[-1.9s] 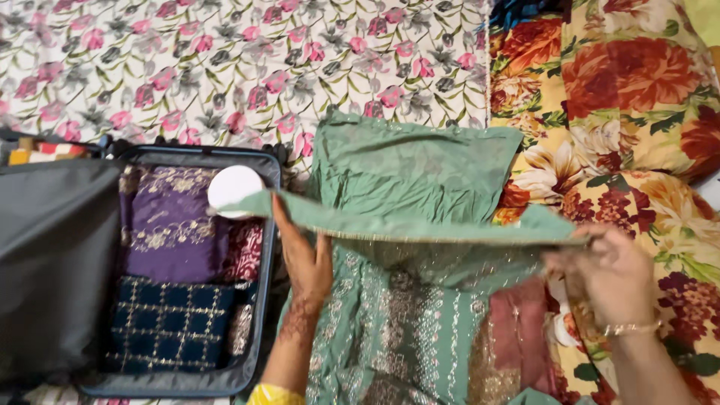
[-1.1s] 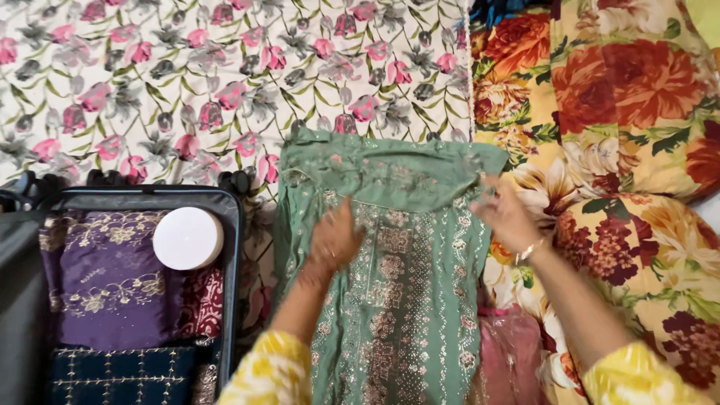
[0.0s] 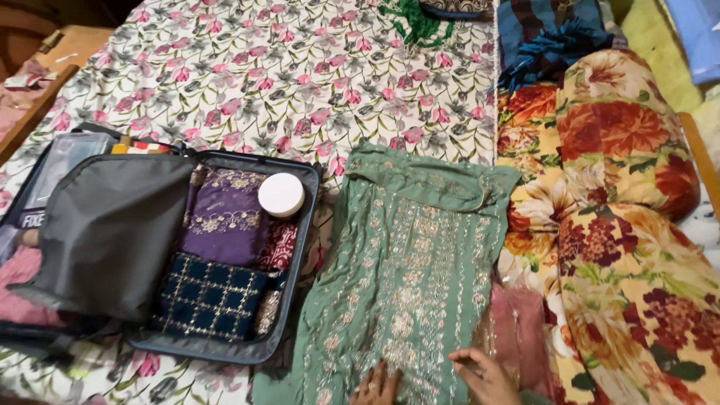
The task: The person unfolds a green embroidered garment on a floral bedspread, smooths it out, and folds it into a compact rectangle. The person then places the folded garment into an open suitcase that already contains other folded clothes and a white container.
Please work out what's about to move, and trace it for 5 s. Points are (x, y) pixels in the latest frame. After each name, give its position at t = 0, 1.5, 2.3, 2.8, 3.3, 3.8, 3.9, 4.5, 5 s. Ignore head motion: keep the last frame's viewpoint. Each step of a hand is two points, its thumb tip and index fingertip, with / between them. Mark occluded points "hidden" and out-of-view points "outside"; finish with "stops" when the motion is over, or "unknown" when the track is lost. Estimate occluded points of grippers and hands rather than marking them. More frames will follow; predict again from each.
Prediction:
green embroidered tunic: (403, 287) (408, 313) (412, 332) (438, 352) (453, 336) (433, 283) (432, 283) (428, 272) (430, 272)
left hand: (395, 396)/(394, 370) outside outside outside (341, 404)/(347, 377) (342, 331)/(336, 307) (364, 342)/(359, 323) (374, 317)/(374, 288) (369, 294)/(372, 287)
right hand: (458, 368)/(453, 357) outside outside outside (711, 367)/(698, 358) (544, 322)/(555, 304) (532, 332)/(536, 319) (509, 306)/(515, 274) (510, 286)/(513, 276)

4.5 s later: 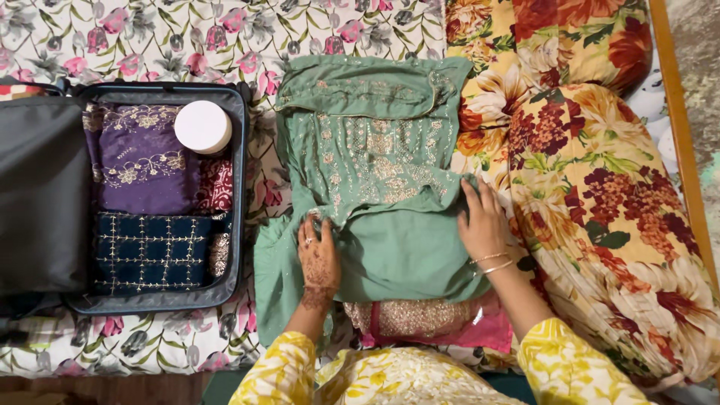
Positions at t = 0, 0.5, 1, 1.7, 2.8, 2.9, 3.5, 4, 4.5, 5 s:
green embroidered tunic: (380, 191) (383, 189) (381, 192) (389, 212) (393, 231) (389, 231) (370, 210) (369, 217) (370, 204) (376, 208)
left hand: (328, 247)/(323, 218) (321, 224)/(323, 216) (349, 251)/(337, 214) (311, 276)/(309, 252) (408, 342)/(423, 305) (425, 347)/(435, 311) (298, 323)/(273, 309) (220, 343)/(216, 351) (344, 258)/(352, 227) (374, 276)/(379, 258)
right hand: (461, 214)/(466, 181) (463, 192)/(466, 181) (466, 203)/(468, 190) (510, 249)/(505, 228) outside (644, 94)/(655, 78) (363, 281)/(354, 256) (348, 285)/(336, 276) (375, 303)/(366, 295) (427, 277)/(429, 259)

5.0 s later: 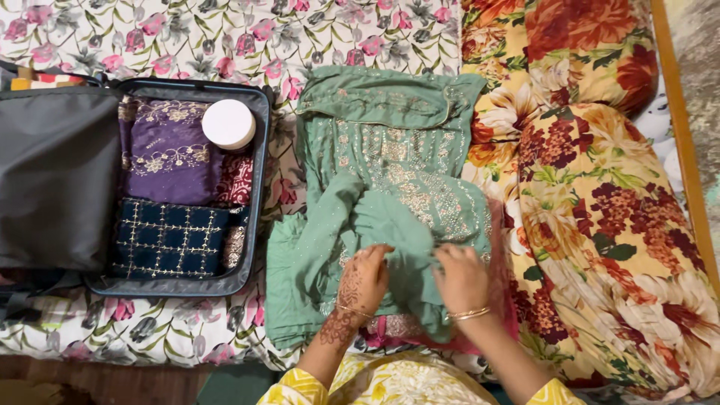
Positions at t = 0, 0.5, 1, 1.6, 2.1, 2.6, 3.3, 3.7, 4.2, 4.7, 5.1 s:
green embroidered tunic: (388, 202) (384, 198) (383, 195) (349, 202) (341, 184) (343, 187) (348, 173) (346, 180) (347, 179) (350, 179) (354, 183)
left hand: (383, 266)/(389, 248) (447, 280)/(440, 248) (407, 231)/(399, 228) (263, 320)/(259, 333) (333, 204)/(334, 197) (329, 218)/(327, 195) (338, 178)/(336, 184) (326, 182)/(322, 186) (326, 180)/(308, 170) (343, 173)/(326, 176) (337, 186)/(329, 189)
right hand: (434, 271)/(436, 254) (375, 324)/(367, 294) (464, 300)/(466, 283) (426, 233)/(422, 226) (396, 179)/(398, 170) (397, 160)/(405, 156) (380, 169)/(374, 163) (401, 174)/(401, 178) (418, 155)/(418, 157) (407, 180)/(405, 179) (396, 182)/(400, 185)

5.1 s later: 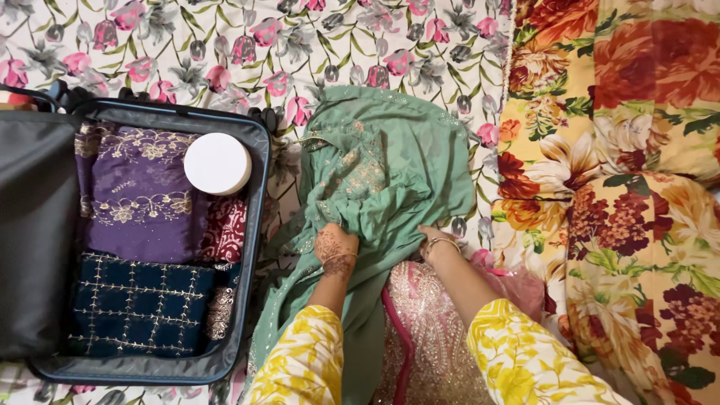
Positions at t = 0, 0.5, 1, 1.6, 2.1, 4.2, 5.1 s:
green embroidered tunic: (369, 225) (359, 226) (350, 244) (276, 261) (198, 291) (388, 161) (375, 173)
left hand: (350, 236)/(340, 237) (326, 210)/(316, 191) (337, 177)/(324, 176) (88, 262)/(110, 261) outside outside (318, 326)/(309, 311)
right hand: (417, 222)/(421, 226) (440, 182)/(447, 188) (396, 143)/(387, 138) (370, 221)/(364, 216) (297, 223)/(294, 211) outside (384, 324)/(379, 312)

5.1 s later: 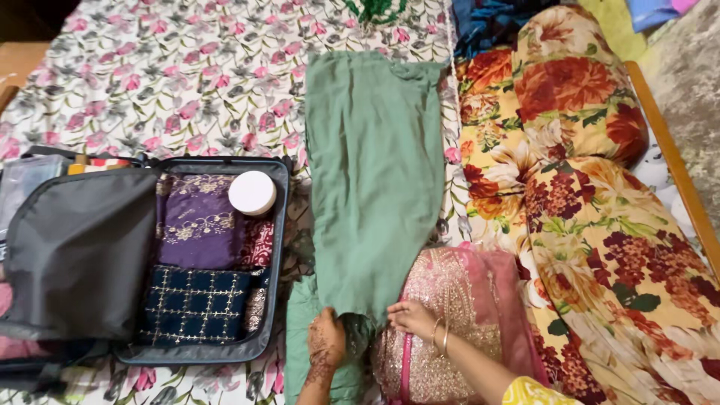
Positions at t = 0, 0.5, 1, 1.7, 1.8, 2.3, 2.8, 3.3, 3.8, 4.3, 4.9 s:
green embroidered tunic: (371, 197) (369, 188) (366, 182) (407, 136) (405, 145) (392, 195) (406, 228) (397, 259) (391, 275) (396, 293) (398, 273)
left hand: (338, 321)/(330, 310) (329, 280)/(323, 271) (319, 262)/(305, 246) (262, 142)/(264, 141) (256, 163)/(261, 151) (301, 236)/(301, 217) (288, 331)/(275, 323) outside/(331, 381) outside/(299, 386) outside/(466, 383) outside
right hand: (393, 318)/(389, 312) (360, 308)/(369, 292) (408, 224)/(401, 221) (599, 88)/(571, 84) (617, 99)/(595, 88) (551, 212)/(544, 198) (627, 298)/(606, 281) (550, 371)/(536, 352) (560, 401)/(546, 386) outside/(503, 386) (549, 374)/(512, 361)

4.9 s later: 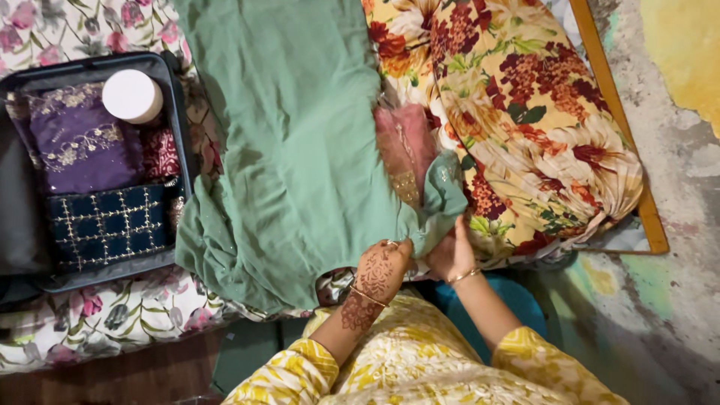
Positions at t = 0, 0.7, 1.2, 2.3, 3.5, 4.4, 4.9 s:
green embroidered tunic: (304, 158) (302, 166) (284, 169) (285, 153) (291, 150) (281, 169) (273, 174)
left hand: (409, 261)/(405, 254) (392, 263)/(392, 233) (277, 259)/(292, 238) (254, 270)/(266, 246) (290, 272)/(283, 248) (270, 316)/(245, 297) (252, 322)/(228, 303)
right hand: (458, 215)/(429, 214) (482, 170)/(509, 135) (289, 342)/(264, 309) (395, 164)/(394, 158) (370, 127)/(371, 118) (369, 215)/(370, 214) (372, 229)/(375, 219)

